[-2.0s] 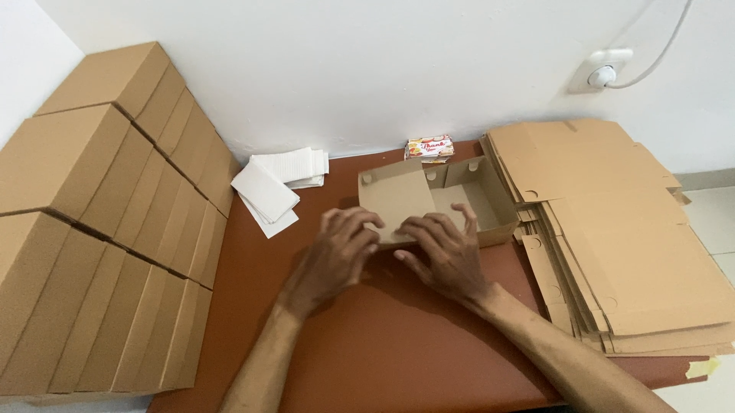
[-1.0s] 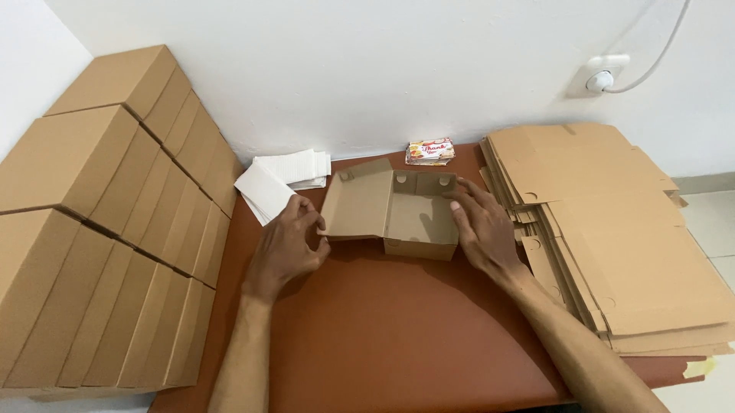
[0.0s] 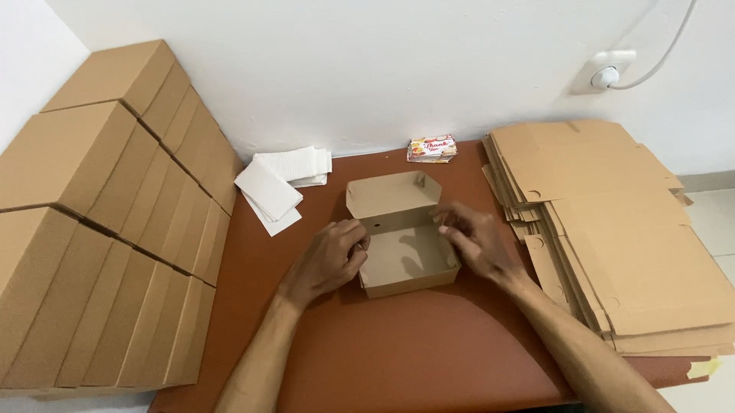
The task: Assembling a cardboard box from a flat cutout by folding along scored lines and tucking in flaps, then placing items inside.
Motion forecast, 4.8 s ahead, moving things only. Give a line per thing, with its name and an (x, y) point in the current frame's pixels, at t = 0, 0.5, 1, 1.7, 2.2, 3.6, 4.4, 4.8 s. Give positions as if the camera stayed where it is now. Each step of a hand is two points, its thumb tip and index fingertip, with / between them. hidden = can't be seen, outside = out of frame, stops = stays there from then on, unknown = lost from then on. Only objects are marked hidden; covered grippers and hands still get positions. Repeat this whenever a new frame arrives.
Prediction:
white folded paper napkin: (269, 190) (267, 186) (266, 187) (402, 236) (386, 264) stops
colorful thank-you card: (433, 146) (433, 146) (433, 146) (433, 146) (433, 146) (427, 148) (377, 248) (377, 248)
left hand: (364, 248)/(363, 253) (290, 206)/(279, 188) (279, 212)/(279, 211) (362, 248)/(370, 249) (348, 218)/(346, 197) (351, 212)/(349, 199) (349, 209)/(348, 201) (350, 215)/(333, 188)
right hand: (440, 227)/(434, 221) (438, 223)/(440, 237) (442, 214)/(433, 224) (450, 208)/(442, 200) (455, 206)/(459, 194) (443, 152)/(438, 155) (406, 219)/(412, 210) (447, 188)/(445, 174)

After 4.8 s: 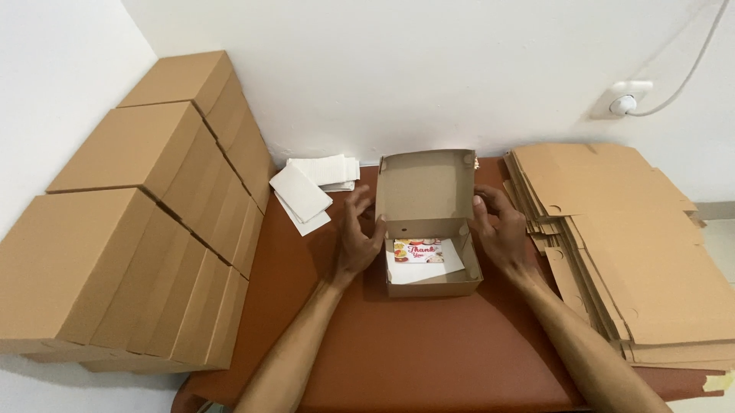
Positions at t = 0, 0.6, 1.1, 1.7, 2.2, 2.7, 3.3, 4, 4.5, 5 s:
left hand: (382, 220)/(368, 193) (379, 219)/(388, 204) (380, 230)/(389, 215) (400, 283)/(396, 198) (392, 266)/(395, 201) (396, 272)/(393, 201) (398, 282)/(393, 202) (405, 253)/(407, 210) (406, 272)/(409, 217) (405, 271)/(402, 215)
right hand: (477, 199)/(475, 186) (474, 210)/(472, 187) (458, 239)/(466, 216) (454, 243)/(466, 218) (456, 238)/(465, 219) (457, 238)/(464, 219) (459, 233)/(463, 220) (433, 253)/(423, 229) (430, 255)/(418, 232) (429, 248)/(430, 211)

